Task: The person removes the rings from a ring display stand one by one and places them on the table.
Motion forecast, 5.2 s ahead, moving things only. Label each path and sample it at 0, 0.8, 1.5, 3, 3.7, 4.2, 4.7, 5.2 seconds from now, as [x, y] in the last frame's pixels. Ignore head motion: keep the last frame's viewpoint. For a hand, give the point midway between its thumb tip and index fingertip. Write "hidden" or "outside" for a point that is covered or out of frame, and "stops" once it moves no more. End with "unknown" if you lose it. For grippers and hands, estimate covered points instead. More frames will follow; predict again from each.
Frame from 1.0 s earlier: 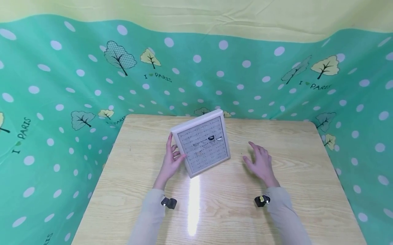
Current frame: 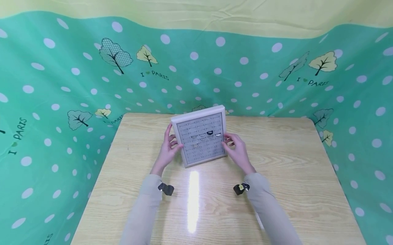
white-framed ring display stand: [201, 137] [191, 136] [195, 137] stops
silver ring: [218, 135] [208, 132] [212, 134] [218, 138] [232, 143] [239, 146] [245, 146] [245, 146]
left hand: [173, 135] [164, 136] [169, 139] [170, 139] [170, 139] [171, 139] [171, 139] [165, 131]
right hand: [221, 139] [208, 133] [212, 133] [218, 140] [232, 147] [239, 149] [245, 149] [245, 150]

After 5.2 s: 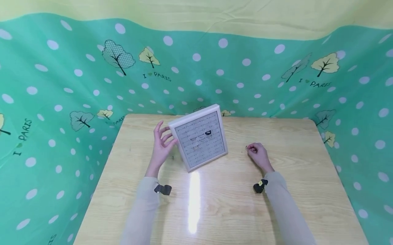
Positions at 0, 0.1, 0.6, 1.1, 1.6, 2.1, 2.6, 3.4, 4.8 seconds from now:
left hand: [167, 132] [169, 128] [174, 128] stops
right hand: [247, 151] [247, 150] [246, 150] [241, 142] [228, 141] [217, 137] [208, 135] [206, 137] [211, 141]

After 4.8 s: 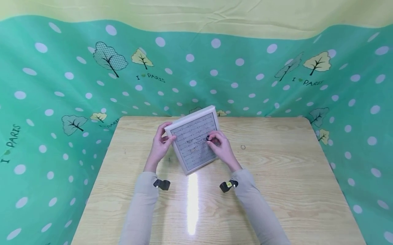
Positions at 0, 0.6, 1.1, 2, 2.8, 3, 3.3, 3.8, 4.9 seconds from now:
black ring: [208, 138] [217, 142] [227, 144] [242, 146] [250, 147] stops
right hand: [207, 142] [215, 146] [225, 148] [241, 149] [249, 149] [249, 149] [249, 149] [249, 149] [244, 146]

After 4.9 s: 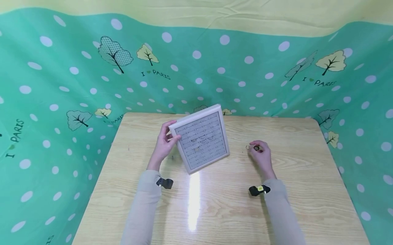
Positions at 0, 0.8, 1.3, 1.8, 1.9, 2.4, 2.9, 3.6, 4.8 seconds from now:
thin silver ring: hidden hidden [209, 139] [209, 139] [209, 139] [210, 139] [210, 140] [213, 146] [233, 153]
right hand: [250, 147] [229, 145] [215, 141] [210, 140] [209, 140] [209, 140] [210, 141] [211, 148] [232, 155]

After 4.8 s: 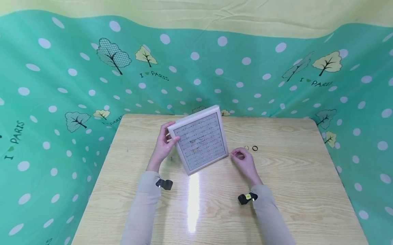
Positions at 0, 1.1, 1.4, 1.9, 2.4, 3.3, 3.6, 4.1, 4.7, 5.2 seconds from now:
thin silver ring: [232, 154] [259, 152] [264, 150] [262, 149] [262, 149] [262, 149] [263, 150] hidden hidden [262, 148]
right hand: [230, 155] [260, 152] [264, 151] [263, 150] [263, 151] [263, 151] [263, 152] [259, 151] [247, 151] [233, 151]

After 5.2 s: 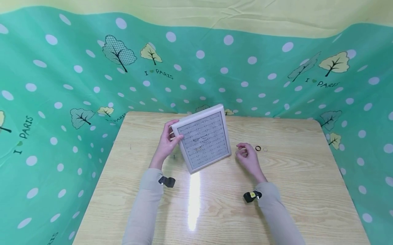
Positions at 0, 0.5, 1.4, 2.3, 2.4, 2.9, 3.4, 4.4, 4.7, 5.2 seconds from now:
thin gold ring: [198, 148] [198, 148] [198, 148] [198, 149] [198, 149] [199, 149] [200, 151] [212, 156] [218, 157] [227, 156]
right hand: [236, 150] [224, 150] [206, 150] [196, 152] [196, 152] [197, 153] [198, 154] [210, 158] [216, 158] [226, 157]

